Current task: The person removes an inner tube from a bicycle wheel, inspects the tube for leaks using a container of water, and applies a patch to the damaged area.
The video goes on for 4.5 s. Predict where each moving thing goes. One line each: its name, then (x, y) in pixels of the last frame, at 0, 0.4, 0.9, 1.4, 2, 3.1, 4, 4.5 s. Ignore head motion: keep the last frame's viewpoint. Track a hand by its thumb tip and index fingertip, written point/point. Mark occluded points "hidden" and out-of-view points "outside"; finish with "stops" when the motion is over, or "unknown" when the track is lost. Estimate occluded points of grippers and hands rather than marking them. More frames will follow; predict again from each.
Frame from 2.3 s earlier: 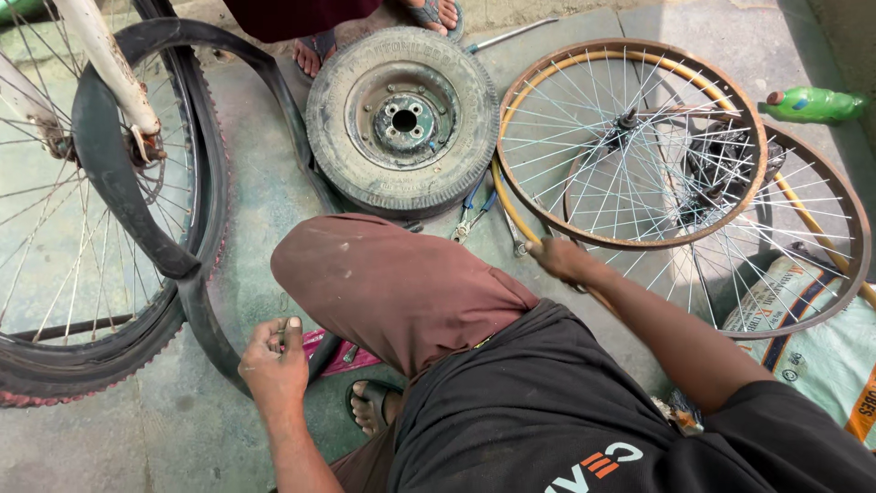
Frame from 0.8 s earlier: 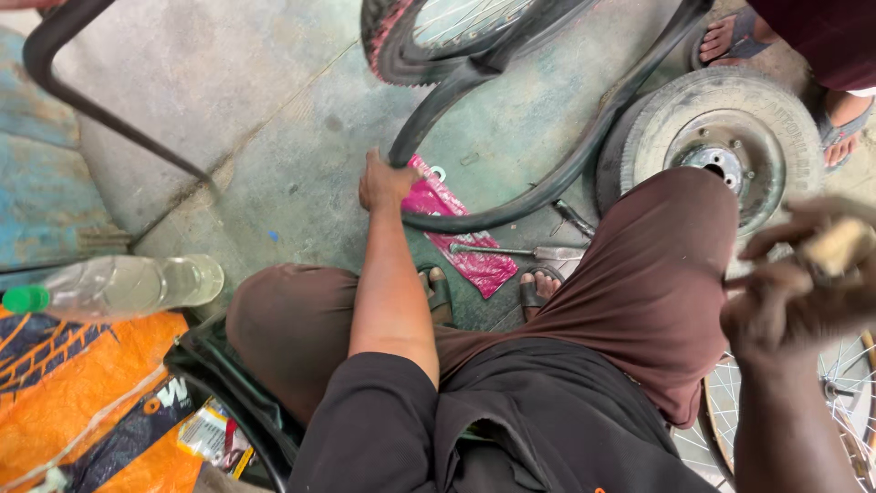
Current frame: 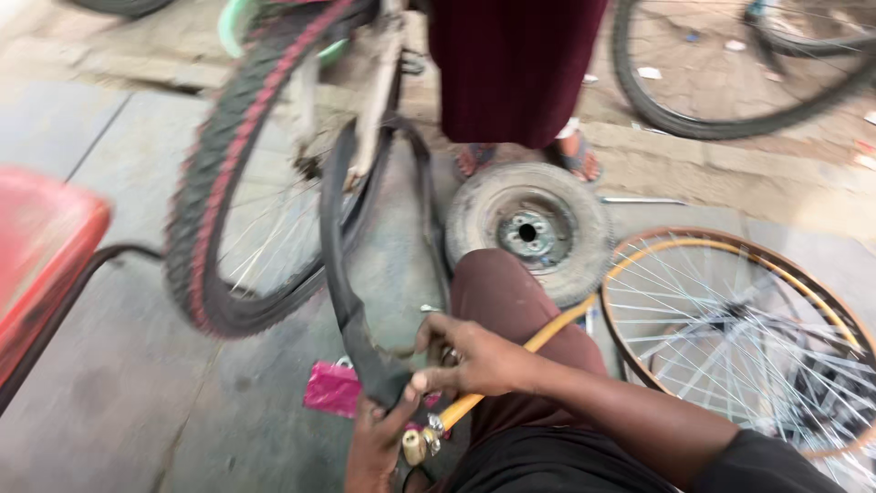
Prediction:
black rubber inner tube: (356, 336) (350, 331) (348, 329) (343, 332) (347, 340) (322, 334) (352, 332) (349, 336)
yellow air hose with brass nozzle: (527, 349) (530, 335) (536, 325) (536, 324) (532, 327) (648, 197) (561, 315) (556, 314)
left hand: (417, 385)/(416, 372) (402, 364)/(398, 352) (402, 359)/(403, 353) (399, 357)/(399, 354) (398, 360)/(400, 357) (386, 343)/(382, 352) (434, 353)/(419, 367) (439, 357)/(425, 381)
right hand: (421, 373)/(427, 355) (422, 350)/(419, 332) (428, 329)/(434, 314) (421, 338)/(429, 316) (414, 343)/(424, 313) (625, 75)/(627, 96) (455, 421)/(463, 382) (455, 411)/(466, 366)

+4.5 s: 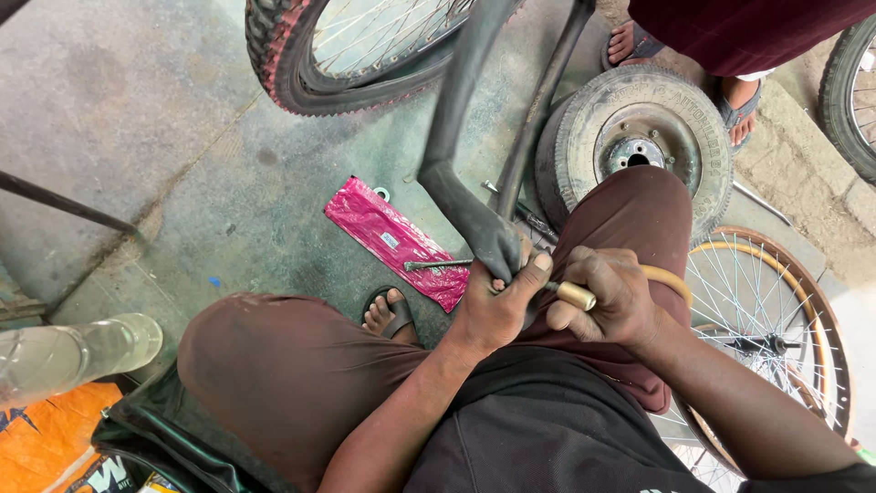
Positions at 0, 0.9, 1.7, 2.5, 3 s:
black rubber inner tube: (441, 175) (445, 146) (302, 103) (235, 61) (308, 150)
yellow air hose with brass nozzle: (657, 275) (642, 257) (526, 150) (526, 150) (654, 270)
left hand: (548, 257)/(516, 274) (522, 260)/(500, 270) (380, 248)/(350, 251) (350, 220)/(322, 220) (405, 230)/(386, 224)
right hand: (546, 324)/(575, 284) (528, 312)/(555, 277) outside (572, 21)/(578, 10) (573, 254)/(581, 209)

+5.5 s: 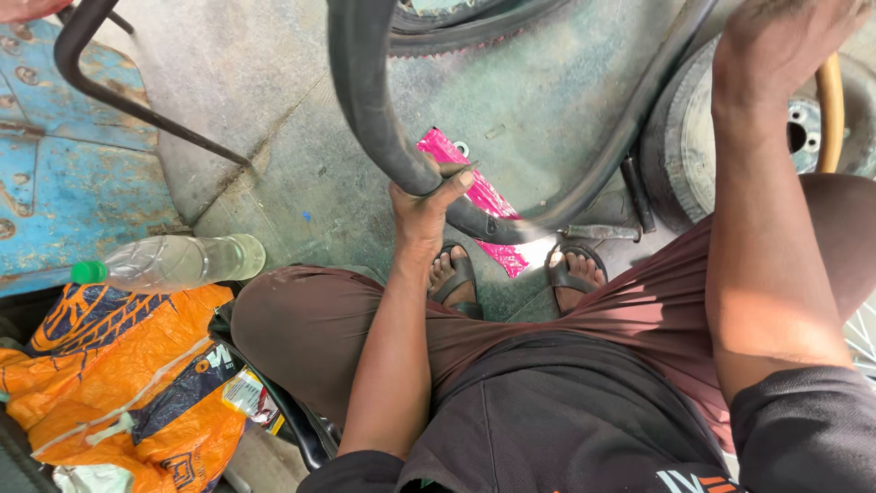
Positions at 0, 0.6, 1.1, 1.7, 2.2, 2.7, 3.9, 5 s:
black rubber inner tube: (376, 123) (405, 130) (419, 135) (377, 133) (358, 141) (326, 154) (347, 216) (355, 185)
yellow air hose with brass nozzle: (829, 110) (626, 214) (611, 224) (610, 268) (542, 284) stops
left hand: (469, 178)/(447, 176) (488, 185)/(458, 174) (493, 206)/(465, 175) (431, 154)/(387, 142) (416, 156)/(387, 160) (401, 158)/(386, 168) (397, 319)/(409, 264) (440, 247)/(435, 204)
right hand: outside (518, 200)/(528, 185) (517, 201)/(521, 196) (492, 292)/(494, 272) (448, 248)/(434, 189) (457, 236)/(447, 203) (733, 190)/(753, 199) (574, 263)/(613, 224)

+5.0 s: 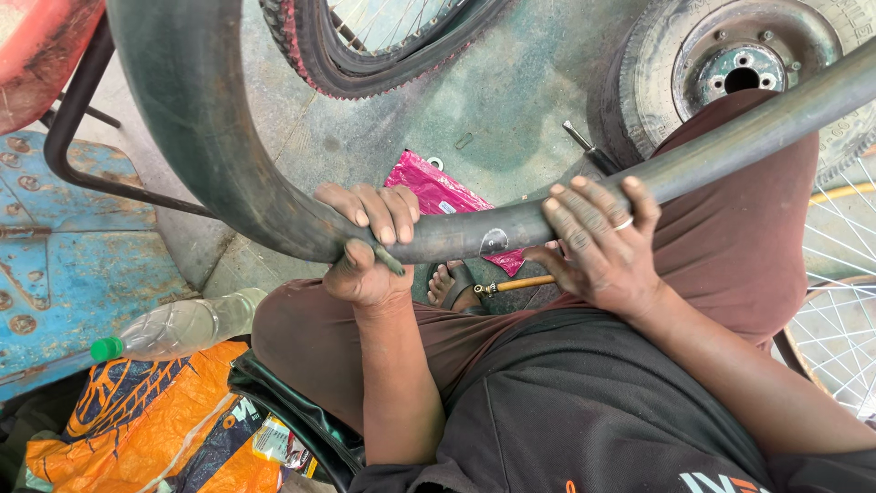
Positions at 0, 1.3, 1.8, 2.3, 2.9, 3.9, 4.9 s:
black rubber inner tube: (281, 219) (286, 197) (287, 194) (285, 192) (274, 185) (288, 179) (324, 178)
left hand: (359, 256)/(356, 218) (351, 201)/(352, 192) (357, 198)/(359, 193) (342, 194)/(352, 187) (315, 218)/(349, 174) (282, 224)/(349, 172) (309, 238)/(356, 173)
right hand: (529, 250)/(549, 202) (501, 272)/(481, 244) (513, 261)/(504, 240) (588, 215)/(597, 176) (612, 211)/(663, 143) (619, 166)/(649, 126) (557, 239)/(568, 164)

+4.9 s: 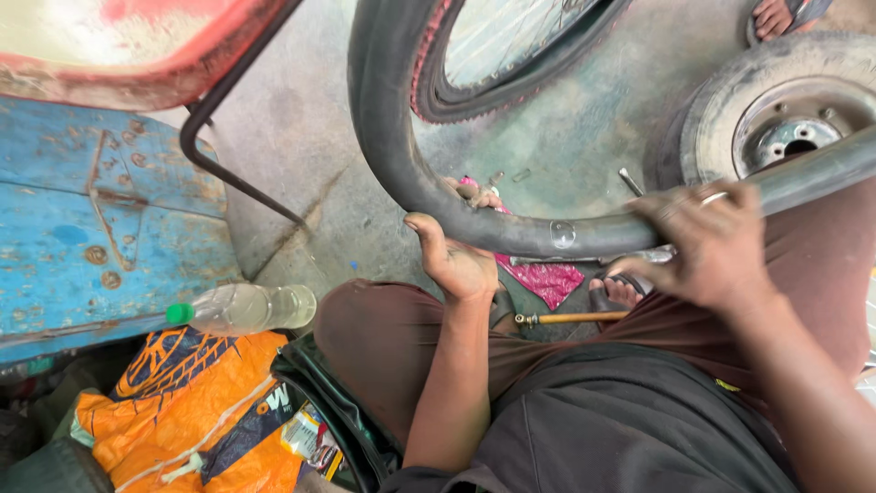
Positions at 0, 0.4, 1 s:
black rubber inner tube: (411, 185) (454, 146) (512, 186)
left hand: (403, 224)/(449, 181) (495, 182)/(453, 166) (409, 307)/(399, 277)
right hand: (612, 271)/(633, 205) (577, 229)/(570, 199) (763, 216)/(782, 168)

